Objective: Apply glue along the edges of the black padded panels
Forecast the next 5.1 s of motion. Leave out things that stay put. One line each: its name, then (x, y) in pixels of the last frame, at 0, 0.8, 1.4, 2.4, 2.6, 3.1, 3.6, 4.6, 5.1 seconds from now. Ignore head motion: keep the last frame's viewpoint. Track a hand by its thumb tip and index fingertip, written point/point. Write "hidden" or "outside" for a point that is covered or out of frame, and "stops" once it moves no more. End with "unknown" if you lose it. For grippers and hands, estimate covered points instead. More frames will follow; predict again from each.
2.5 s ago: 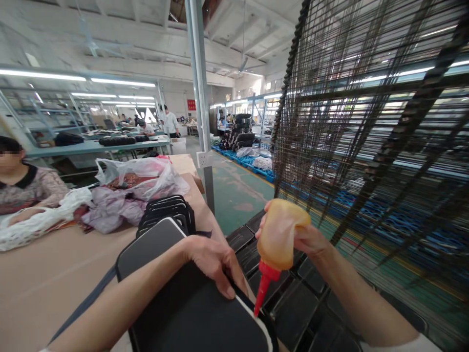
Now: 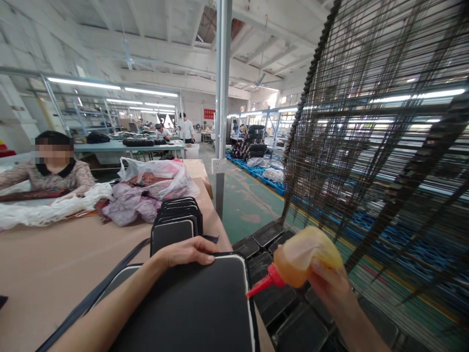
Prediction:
glue bottle with red nozzle: (302, 260) (303, 269) (307, 263) (289, 248) (283, 246) (274, 243) (268, 240) (251, 230) (246, 232)
black padded panel: (192, 311) (185, 307) (188, 296) (195, 284) (195, 281) (195, 276) (193, 274) (185, 260) (184, 258)
left hand: (216, 264)/(222, 270) (209, 257)/(218, 258) (205, 247)/(214, 243) (203, 241)/(206, 240) (201, 241)/(202, 242) (198, 238)/(199, 241) (196, 233)/(197, 236) (190, 216)/(189, 220) (188, 215)/(186, 217)
right hand: (313, 258)/(311, 234) (314, 268)/(310, 240) (314, 264)/(319, 247) (293, 246)/(303, 237) (287, 245)/(296, 235) (276, 243)/(285, 233) (270, 240)/(277, 231) (250, 228)/(261, 220) (246, 227)/(258, 220)

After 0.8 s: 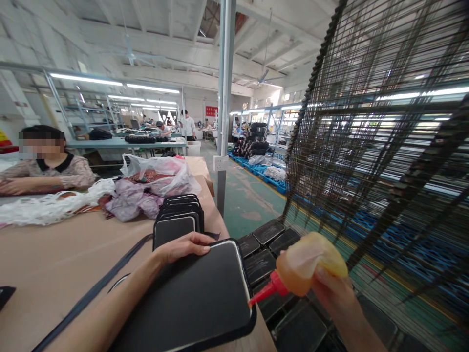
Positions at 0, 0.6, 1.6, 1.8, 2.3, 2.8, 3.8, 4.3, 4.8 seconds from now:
glue bottle with red nozzle: (305, 266) (309, 261) (291, 245) (285, 243) (276, 240) (270, 237) (253, 227) (248, 229) (250, 233)
black padded panel: (187, 301) (190, 291) (196, 279) (197, 276) (197, 271) (195, 269) (187, 255) stops
left hand: (211, 252)/(220, 254) (207, 243)/(216, 239) (204, 237)/(207, 237) (203, 237)/(204, 238) (199, 234)/(200, 237) (198, 229)/(198, 232) (192, 213)/(190, 217) (190, 211)/(188, 214) (187, 208)/(186, 210)
right hand: (316, 265)/(312, 237) (316, 261)/(321, 245) (295, 244)/(305, 235) (289, 242)/(298, 232) (278, 240)/(287, 231) (271, 237)/(279, 229) (252, 225)/(263, 217) (248, 224)/(260, 218) (249, 231)/(260, 221)

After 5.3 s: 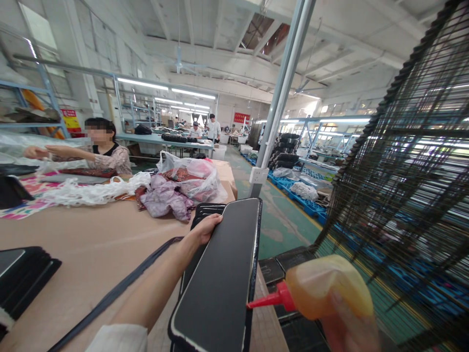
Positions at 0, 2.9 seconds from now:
black padded panel: (223, 274) (240, 238)
left hand: (225, 219)/(224, 221) (223, 204)/(223, 204)

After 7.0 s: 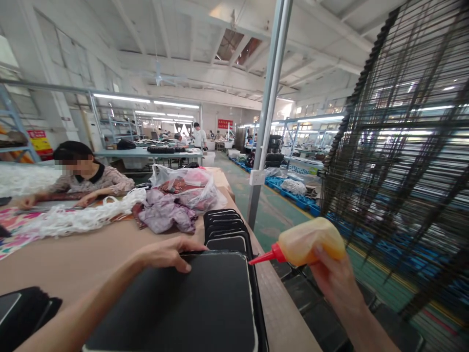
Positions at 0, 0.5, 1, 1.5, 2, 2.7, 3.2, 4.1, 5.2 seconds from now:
glue bottle with red nozzle: (308, 243) (306, 251) (311, 261) (315, 271) (317, 278) (320, 283) (329, 292) hidden (295, 291)
black padded panel: (183, 305) (181, 311) (183, 314) (185, 313) (184, 311) (180, 303) (190, 299) (207, 297) (209, 299)
left hand: (191, 273)/(211, 258) (189, 285)/(214, 266) (188, 282)/(214, 267) (189, 281)/(214, 264) (187, 278)/(213, 260) (184, 274)/(208, 256) (187, 273)/(207, 251) (202, 276)/(212, 256) (205, 265)/(213, 251)
right hand: (314, 241)/(316, 232) (313, 252)/(311, 230) (319, 262)/(309, 233) (327, 274)/(310, 235) (331, 282)/(311, 243) (330, 285)/(318, 250) (334, 295)/(341, 273) unknown

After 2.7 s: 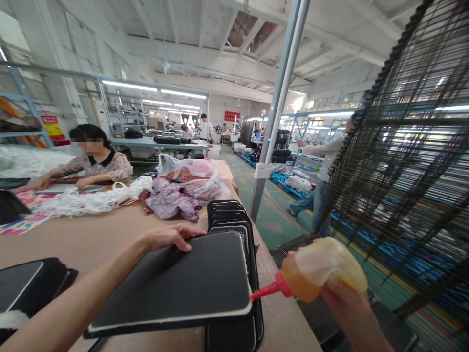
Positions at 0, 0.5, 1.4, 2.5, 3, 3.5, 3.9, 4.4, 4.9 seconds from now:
glue bottle with red nozzle: (320, 271) (326, 280) hidden (293, 277) (290, 282) (291, 282) (285, 289) (280, 278) (277, 291)
black padded panel: (183, 282) (194, 279) (208, 280) (205, 282) (210, 279) (211, 281) (208, 278) stops
left hand: (189, 254)/(211, 240) (191, 254)/(210, 236) (205, 257)/(215, 241) (208, 249)/(216, 236) (212, 243)/(218, 232) (212, 242)/(217, 232) (209, 240)/(213, 231) (207, 239)/(211, 230) (205, 239)/(209, 231)
right hand: (329, 273)/(319, 241) (331, 283)/(341, 264) unknown

